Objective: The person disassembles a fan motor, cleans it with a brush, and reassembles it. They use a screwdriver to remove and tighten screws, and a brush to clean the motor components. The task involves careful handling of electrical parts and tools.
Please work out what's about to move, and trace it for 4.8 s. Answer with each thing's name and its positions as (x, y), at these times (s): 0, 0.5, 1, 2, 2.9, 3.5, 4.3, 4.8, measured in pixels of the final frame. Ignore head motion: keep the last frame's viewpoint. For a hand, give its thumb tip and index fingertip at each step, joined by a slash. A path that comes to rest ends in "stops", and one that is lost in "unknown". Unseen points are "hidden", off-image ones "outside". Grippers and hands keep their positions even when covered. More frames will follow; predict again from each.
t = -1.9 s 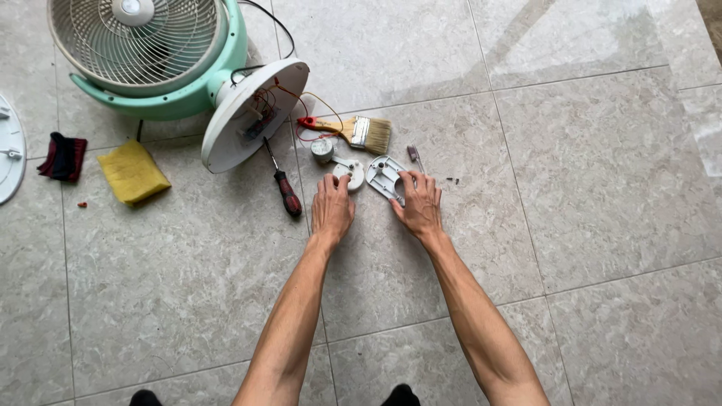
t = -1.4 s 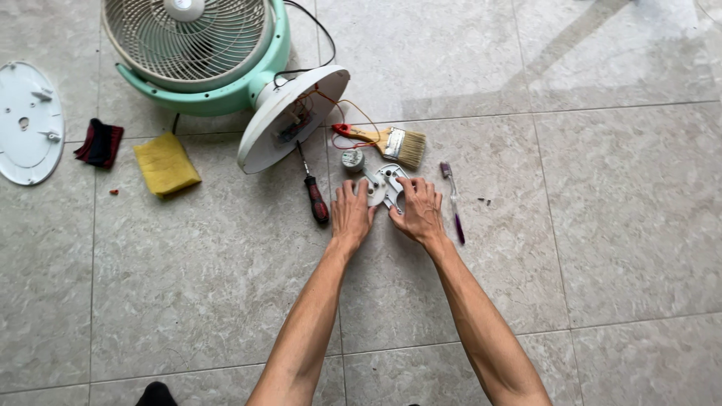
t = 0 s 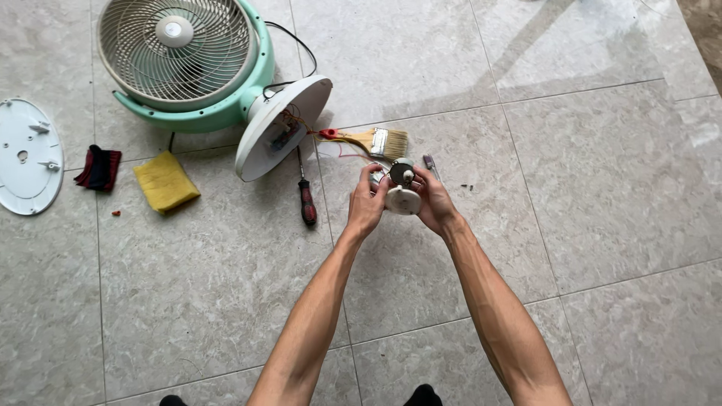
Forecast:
small round metal motor: (402, 173) (410, 186) (400, 196) (397, 199) (380, 203) stops
white round plastic disc: (403, 201) (424, 212) (423, 212) (417, 201) hidden hidden hidden hidden
left hand: (387, 180)/(381, 170) (396, 199)/(390, 195) (384, 207)/(384, 192) (379, 207)/(384, 183) (362, 222)/(366, 184) (365, 216)/(366, 192) (359, 212)/(359, 199) (358, 210)/(360, 201)
right hand: (420, 166)/(400, 169) (413, 189)/(411, 184) (413, 196)/(417, 192) (402, 203)/(409, 195) (382, 204)/(379, 191) (380, 197)/(375, 197) (374, 204)/(377, 197) (376, 203)/(380, 198)

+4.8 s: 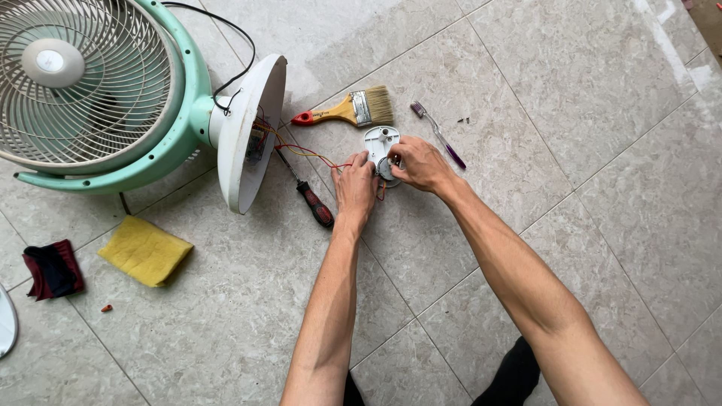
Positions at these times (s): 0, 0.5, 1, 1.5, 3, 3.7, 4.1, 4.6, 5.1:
white round plastic disc: hidden hidden hidden (405, 164) (394, 144) (391, 146) (404, 148) (412, 152) (404, 136)
left hand: (375, 181)/(374, 172) (373, 179)/(372, 172) (369, 175)/(373, 170) (376, 179)/(373, 173) (394, 178)/(372, 141) (401, 168)/(372, 137) (402, 172)/(379, 136) (397, 168)/(392, 160) (401, 175)/(393, 164)
right hand: (394, 167)/(394, 159) (391, 170)/(392, 164) (393, 171)/(391, 165) (389, 176)/(389, 151) (404, 128)/(399, 120) (393, 141)/(391, 118) (419, 145)/(409, 126) (416, 177)/(414, 131) (393, 152)/(418, 121)

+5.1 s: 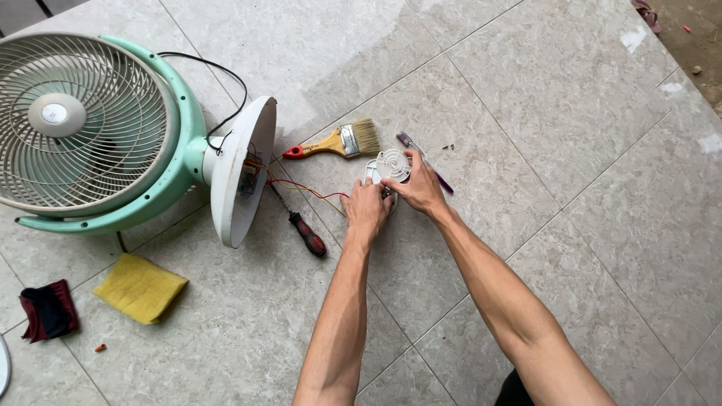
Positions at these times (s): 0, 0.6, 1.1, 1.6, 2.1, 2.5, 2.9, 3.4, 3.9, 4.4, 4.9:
small dark screw: (452, 147) (452, 147) (452, 147) (452, 147) (452, 147) (452, 147) (452, 147) (460, 147) (410, 185) (391, 195) (390, 198)
left hand: (391, 202)/(383, 192) (391, 200)/(377, 189) (389, 202)/(376, 183) (372, 192)/(359, 171) (414, 181)/(413, 164) (449, 179)/(452, 157) (459, 193)/(455, 155) (458, 191)/(458, 156) (402, 226)/(398, 199) (385, 234)/(386, 201) (387, 234)/(382, 204)
right hand: (382, 181)/(404, 151) (381, 183)/(396, 145) (380, 185)/(397, 144) (411, 190)/(420, 151) (476, 183)/(477, 161) (480, 148)/(482, 139) (470, 143)/(474, 129) (472, 147)/(473, 143) (426, 188)/(422, 185) (406, 201)/(403, 196) (404, 204)/(403, 201)

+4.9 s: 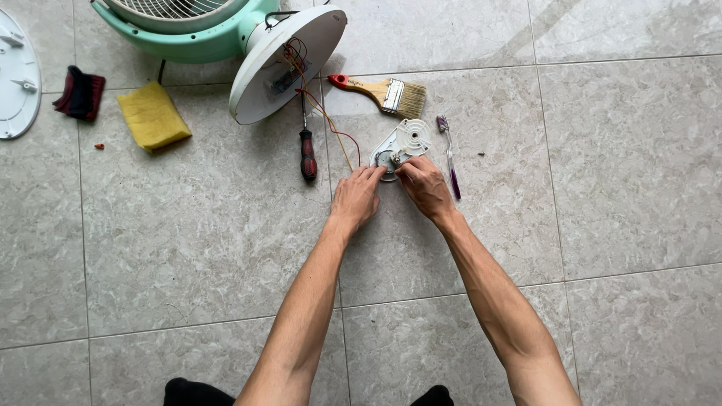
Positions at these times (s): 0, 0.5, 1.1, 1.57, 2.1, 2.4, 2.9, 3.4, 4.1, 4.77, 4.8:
white oval plastic motor housing: (393, 150) (394, 149) (393, 150) (392, 150) (393, 149) (393, 150) (392, 150) (392, 150) (392, 150) (408, 155) (410, 156)
small round metal motor: (387, 162) (388, 161) (389, 162) (388, 163) (389, 161) (388, 161) (385, 158) (385, 158) (385, 158) (401, 164) (402, 165)
red and black screwdriver: (308, 152) (308, 152) (308, 152) (308, 152) (308, 152) (308, 152) (308, 152) (298, 140) (339, 173) (446, 192) (449, 192)
left hand: (371, 196)/(382, 166) (373, 192)/(382, 164) (370, 192)/(383, 165) (372, 194)/(383, 165) (371, 192)/(383, 164) (371, 192)/(383, 164) (315, 181)/(309, 151) (284, 187)/(261, 158) (281, 174)/(290, 141) (384, 179)/(388, 183) (387, 179)/(392, 182)
right hand: (400, 175)/(400, 172) (398, 174)/(400, 171) (399, 176)/(397, 170) (397, 180)/(399, 168) (398, 176)/(399, 170) (394, 174)/(402, 168) (323, 155)/(329, 151) (276, 148)/(293, 125) (334, 189)/(326, 173) (450, 217)/(452, 193) (456, 215)/(459, 189)

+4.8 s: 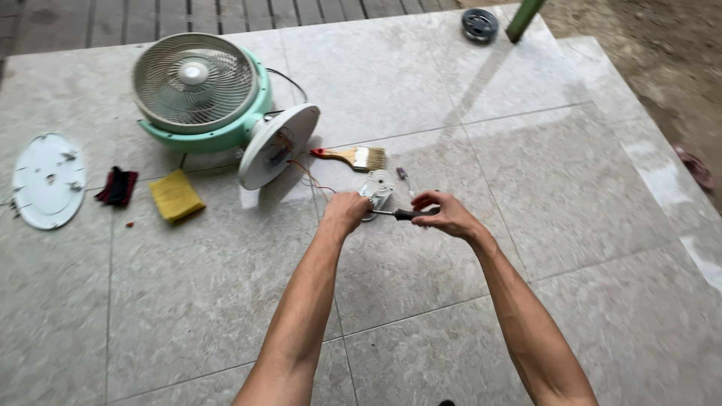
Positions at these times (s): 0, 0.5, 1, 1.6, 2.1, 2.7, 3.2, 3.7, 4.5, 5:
white oval plastic motor housing: (376, 196) (374, 191) (377, 195) (378, 192) (373, 183) (369, 175) stops
red and black screwdriver: (410, 214) (419, 191) (404, 183) (397, 180) (387, 179) (380, 177) (385, 184) stops
left hand: (359, 211)/(364, 213) (388, 214)/(388, 212) (367, 210)/(375, 203) (370, 213)/(379, 208) (381, 204)/(382, 194) (383, 204)/(385, 186) stops
right hand: (414, 221)/(412, 204) (415, 199)/(419, 188) (398, 191)/(408, 185) (390, 190)/(400, 183) (379, 190)/(393, 180) (372, 184)/(393, 182) (374, 194)/(399, 186) (373, 189)/(397, 188) (374, 192)/(395, 187) (373, 195)/(397, 190)

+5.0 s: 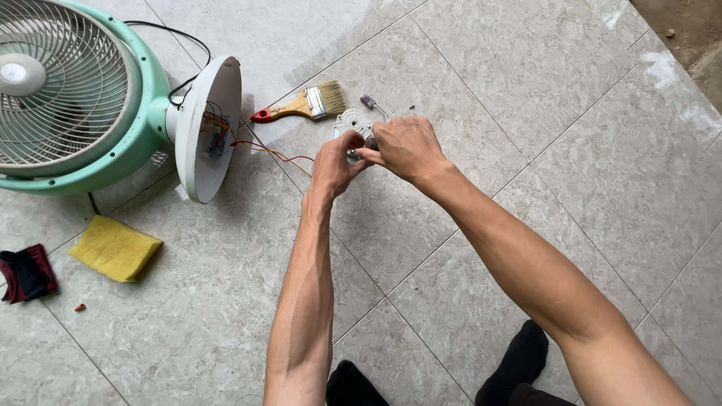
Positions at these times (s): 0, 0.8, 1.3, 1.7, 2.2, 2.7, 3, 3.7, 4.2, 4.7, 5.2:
white oval plastic motor housing: (349, 133) (349, 133) (349, 135) (345, 138) (340, 143) (341, 146) (341, 145) (351, 138) stops
red and black screwdriver: (371, 142) (366, 143) (371, 145) hidden hidden hidden hidden (378, 154) (444, 138) (446, 130) (459, 143)
left hand: (374, 159)/(363, 141) (368, 160)/(367, 146) (334, 164)/(342, 151) (340, 174)/(347, 162) (339, 181)/(344, 158) (343, 184)/(343, 159) (345, 183)/(345, 159) (345, 184)/(345, 155) (378, 160)/(378, 158) (412, 148)/(411, 113) (427, 144)/(406, 108)
right hand: (359, 158)/(383, 139) (369, 156)/(379, 138) (377, 152)/(374, 143) (358, 151)/(359, 151) (364, 147)/(364, 146) (356, 148)/(358, 150) (354, 146)/(354, 144) (385, 162)/(389, 154) (443, 148)/(449, 137) (437, 138)/(443, 123) (427, 102)/(427, 96)

